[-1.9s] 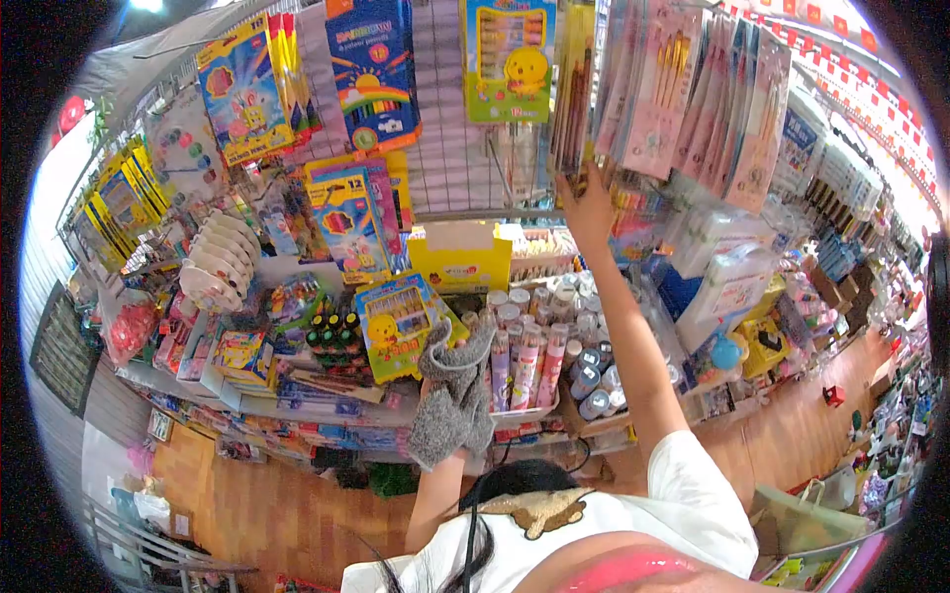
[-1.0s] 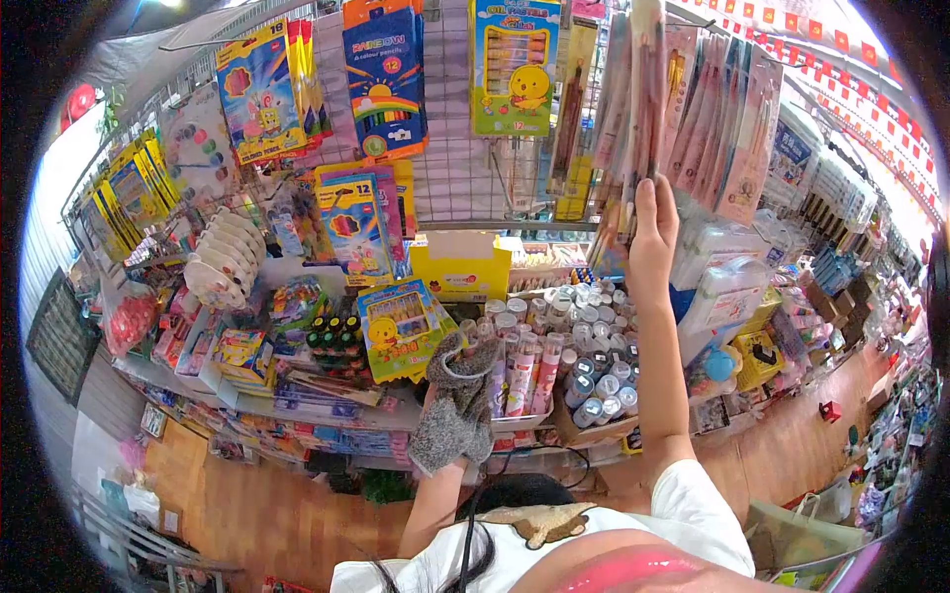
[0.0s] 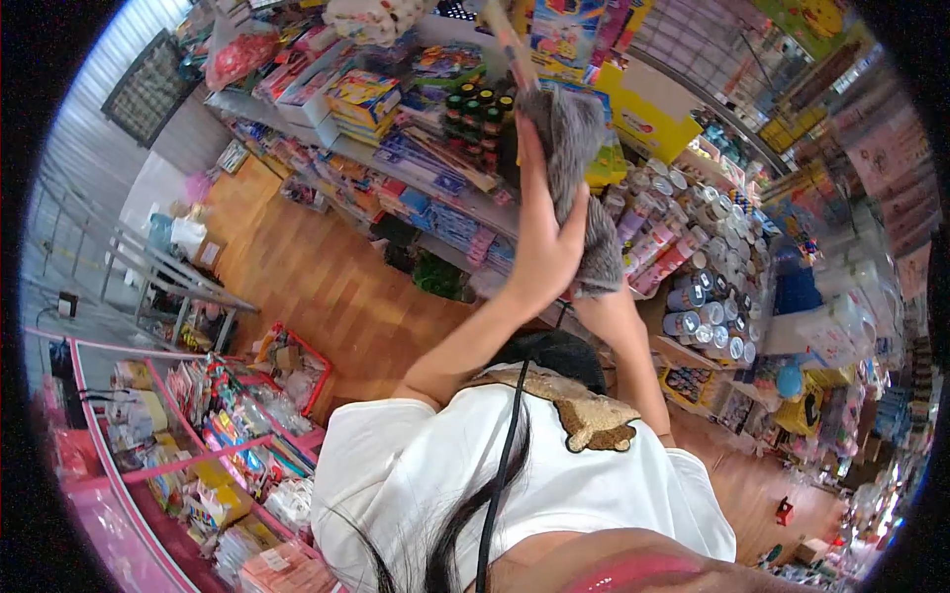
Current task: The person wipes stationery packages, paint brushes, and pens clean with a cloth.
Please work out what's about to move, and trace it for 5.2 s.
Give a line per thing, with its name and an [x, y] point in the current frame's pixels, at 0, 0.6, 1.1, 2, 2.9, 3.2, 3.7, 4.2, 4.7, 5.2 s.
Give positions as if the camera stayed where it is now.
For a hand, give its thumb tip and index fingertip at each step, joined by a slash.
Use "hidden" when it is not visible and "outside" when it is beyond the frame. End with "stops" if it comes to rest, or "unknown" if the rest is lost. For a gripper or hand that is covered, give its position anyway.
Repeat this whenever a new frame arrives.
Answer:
grey fluffy cloth: [572, 163] [446, 133] [365, 144] [418, 192] [494, 132] [584, 201] [555, 173] [537, 175] [409, 93] [534, 192]
long paint brush pack: [522, 77] [480, 194] [439, 215] [506, 165] [531, 232] [550, 112] [560, 100] [531, 96] [530, 204] [567, 159]
left hand: [588, 183]/[530, 121] [410, 71]/[453, 78] [273, 76]/[336, 98] [363, 157]/[357, 142] [486, 106]/[447, 76] [581, 200]/[533, 132] [571, 168]/[551, 156] [561, 169]/[567, 157] [394, 66]/[412, 65] [564, 189]/[560, 179]
right hand: [567, 278]/[564, 249] [530, 286]/[523, 229] [518, 312]/[504, 259] [555, 278]/[552, 236] [538, 310]/[537, 264] [566, 290]/[584, 238] [565, 292]/[587, 239] [556, 292]/[574, 243] [562, 328]/[554, 290] [579, 317]/[585, 264]

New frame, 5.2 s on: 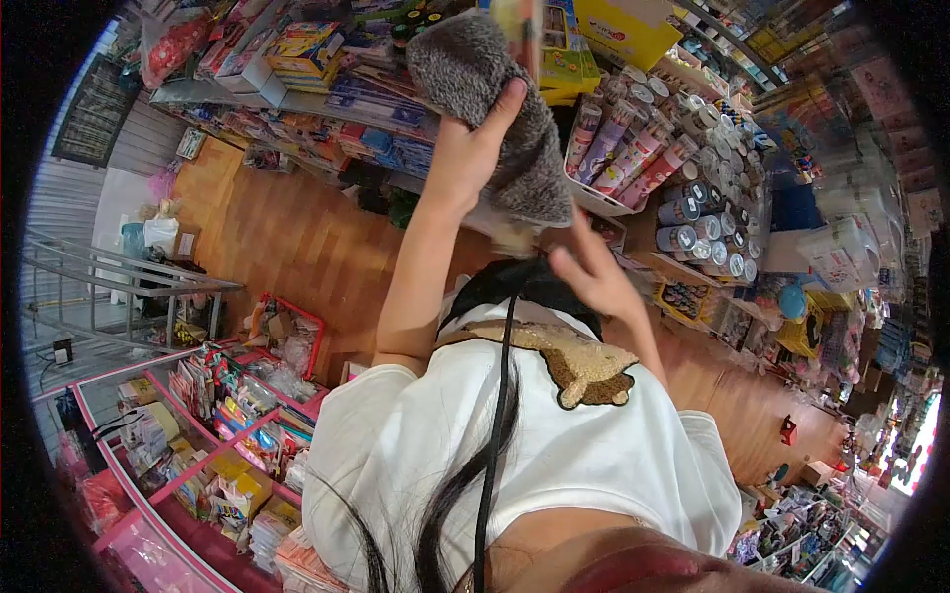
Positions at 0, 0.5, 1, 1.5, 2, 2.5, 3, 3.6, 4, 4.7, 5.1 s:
grey fluffy cloth: [490, 104] [554, 140] [569, 133] [455, 68] [509, 99] [551, 114] [585, 135] [575, 118] [588, 138] [548, 76] [580, 108]
long paint brush pack: [522, 59] [611, 198] [595, 174] [557, 160] [601, 146] [530, 160] [555, 147] [558, 150] [579, 152] [548, 150] [566, 113]
left hand: [525, 95]/[520, 87] [557, 144]/[509, 130] [590, 159]/[571, 124] [480, 57]/[512, 35] [439, 105]/[551, 70] [435, 74]/[490, 64] [490, 97]/[563, 96] [500, 74]/[543, 69] [559, 105]/[584, 135] [530, 47]/[553, 76] [571, 97]/[569, 99]
right hand: [560, 241]/[562, 180] [641, 173]/[590, 155] [603, 189]/[599, 165] [569, 207]/[566, 189] [629, 187]/[627, 165] [560, 215]/[548, 201] [589, 212]/[574, 188] [584, 217]/[570, 194] [593, 209]/[584, 187] [570, 222]/[558, 201] [577, 205]/[571, 171]

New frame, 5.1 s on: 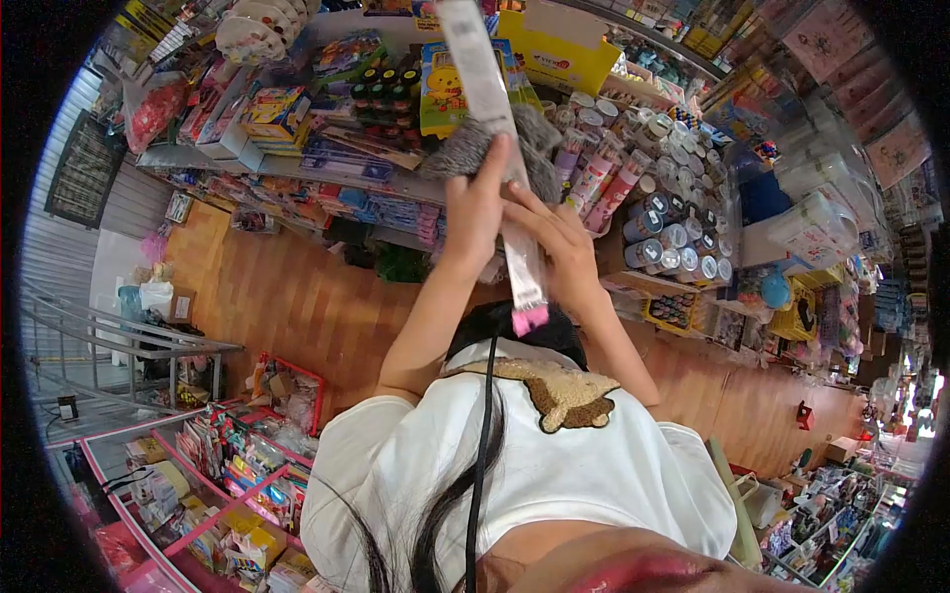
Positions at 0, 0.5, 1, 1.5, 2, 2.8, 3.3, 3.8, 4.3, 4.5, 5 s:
grey fluffy cloth: [512, 148] [465, 155] [550, 232] [516, 218] [498, 232] [402, 239] [318, 278] [324, 356] [349, 358] [333, 320] [368, 225]
long paint brush pack: [499, 156] [511, 170] [471, 118] [449, 115] [428, 144] [424, 268] [346, 283] [349, 149] [366, 149] [377, 143] [377, 143]
left hand: [499, 140]/[503, 141] [509, 151]/[496, 151] [538, 252]/[565, 210] [520, 250]/[556, 205] [531, 268]/[551, 225] [419, 251]/[386, 219] [327, 277]/[325, 272] [301, 356]/[312, 356] [322, 365]/[335, 356] [304, 326]/[317, 310] [323, 226]/[340, 208]
right hand: [524, 240]/[510, 210] [521, 224]/[505, 228] [527, 258]/[521, 244] [533, 263]/[521, 263] [524, 255]/[515, 263] [439, 268]/[449, 273] [392, 273]/[403, 276] [374, 156]/[372, 136] [391, 164]/[380, 142] [379, 212]/[363, 191] [727, 40]/[738, 26]

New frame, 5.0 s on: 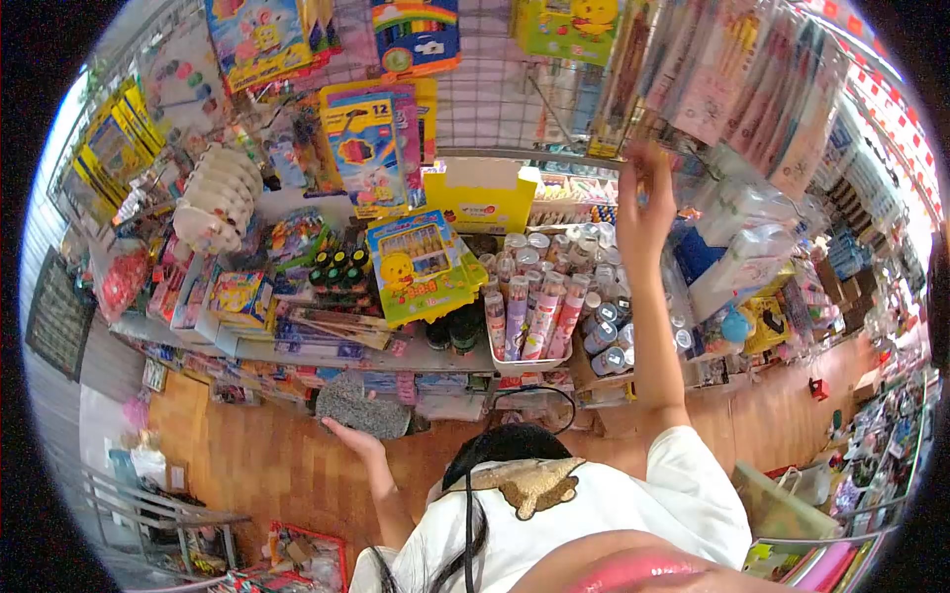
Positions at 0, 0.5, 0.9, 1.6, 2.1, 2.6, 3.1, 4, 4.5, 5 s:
grey fluffy cloth: [361, 408] [374, 408] [383, 401] [459, 376] [436, 295] [438, 293] [345, 232] [444, 345] [443, 339] [362, 337]
long paint brush pack: [620, 77] [631, 51] [683, 62] [413, 272] [476, 372] [464, 366] [416, 358] [400, 305] [387, 331] [468, 394]
left hand: [322, 417]/[330, 395] [329, 419]/[340, 392] [340, 408]/[351, 379] [487, 415]/[467, 349] [455, 308]/[379, 273] [440, 295]/[376, 260] [296, 239]/[299, 229] [499, 379]/[505, 358] [496, 370]/[496, 364] [375, 319]/[368, 313]
right hand: [626, 170]/[632, 150] [602, 127]/[624, 122] [678, 158]/[668, 152] [495, 377]/[493, 346] [487, 397]/[481, 363] [496, 407]/[487, 381] [503, 418]/[491, 395] [518, 405]/[505, 382] [519, 410]/[509, 389] [556, 414]/[545, 390]

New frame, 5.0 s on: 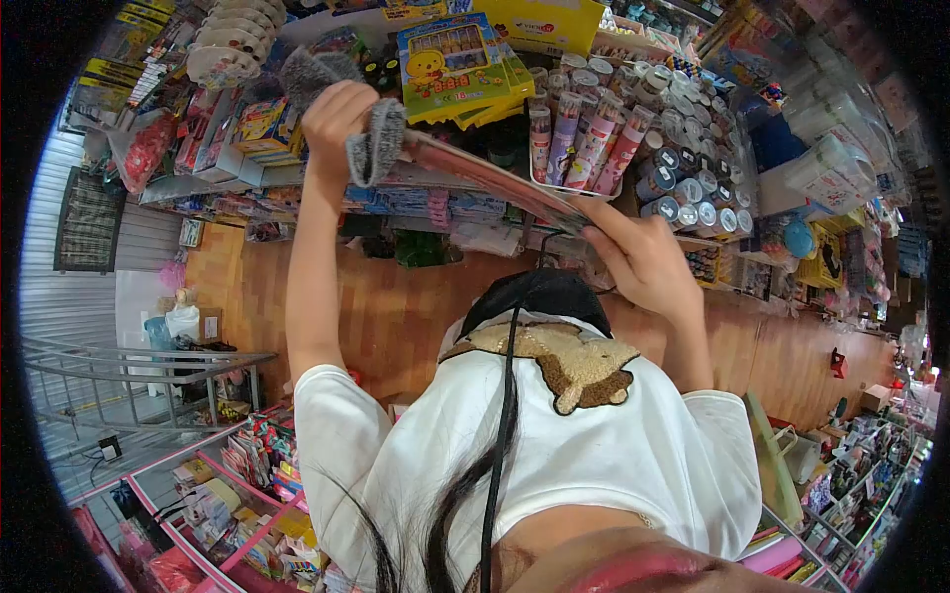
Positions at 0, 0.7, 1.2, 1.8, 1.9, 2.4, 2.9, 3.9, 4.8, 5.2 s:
grey fluffy cloth: [364, 122] [483, 168] [488, 194] [442, 262] [424, 242] [564, 263] [583, 230] [577, 217] [489, 125] [435, 112]
long paint brush pack: [468, 170] [587, 226] [575, 216] [594, 215] [599, 147] [626, 155] [500, 131] [466, 131] [527, 192] [609, 153]
left hand: [381, 102]/[373, 94] [594, 213]/[582, 187] [488, 183]/[479, 178] [429, 251]/[430, 226] [422, 234]/[426, 217] [554, 257]/[552, 248] [563, 229]/[590, 185] [568, 216]/[548, 198] [477, 99]/[471, 101] [337, 81]/[370, 57]
right hand: [588, 236]/[578, 201] [626, 235]/[609, 202] [690, 246]/[666, 212] [747, 217]/[736, 177] [797, 188]/[770, 145] [631, 165]/[606, 164] [560, 221]/[555, 200] [566, 252]/[566, 255] [578, 254]/[574, 251] [624, 218]/[595, 199]

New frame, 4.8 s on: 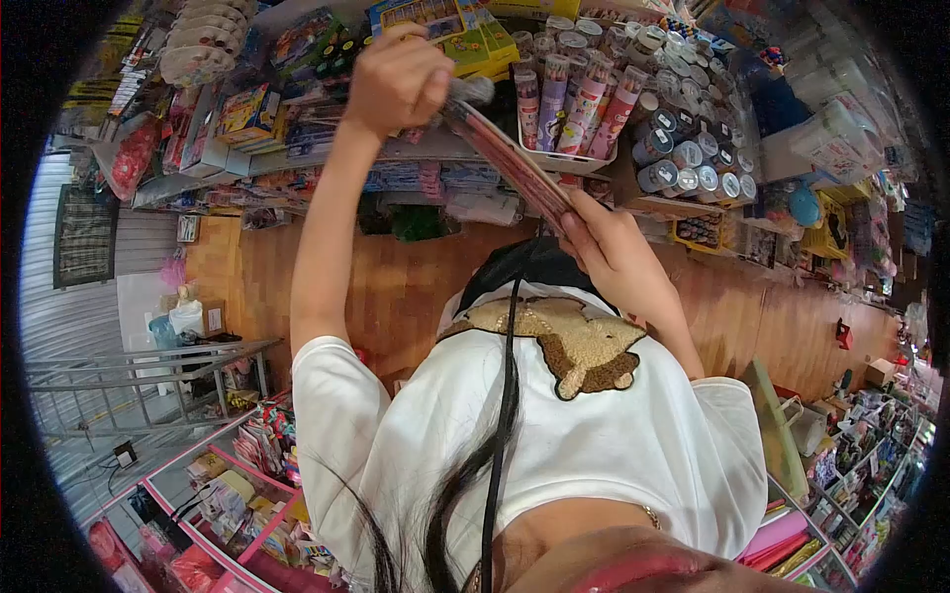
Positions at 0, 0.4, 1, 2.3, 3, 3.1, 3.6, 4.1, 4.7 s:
grey fluffy cloth: [463, 92] [403, 84] [635, 118] [515, 192] [590, 116] [657, 62] [672, 45] [689, 52] [656, 33]
long paint brush pack: [508, 160] [594, 113] [609, 87] [628, 100] [564, 139] [572, 128] [581, 122] [588, 118] [461, 96]
left hand: [447, 66]/[443, 68] [295, 64]/[331, 35] [583, 163]/[573, 116] [549, 186]/[551, 155] [525, 169]/[533, 149] [524, 175]/[535, 154] [521, 185]/[534, 164] [515, 186]/[531, 169] [388, 213]/[406, 209]
right hand: [567, 224]/[563, 221] [613, 184]/[581, 164] [596, 131]/[590, 119] [509, 202]/[514, 121] [579, 142]/[568, 96] [658, 76]/[657, 45] [670, 57]/[670, 35] [679, 60]/[682, 30] [663, 37]/[672, 5]

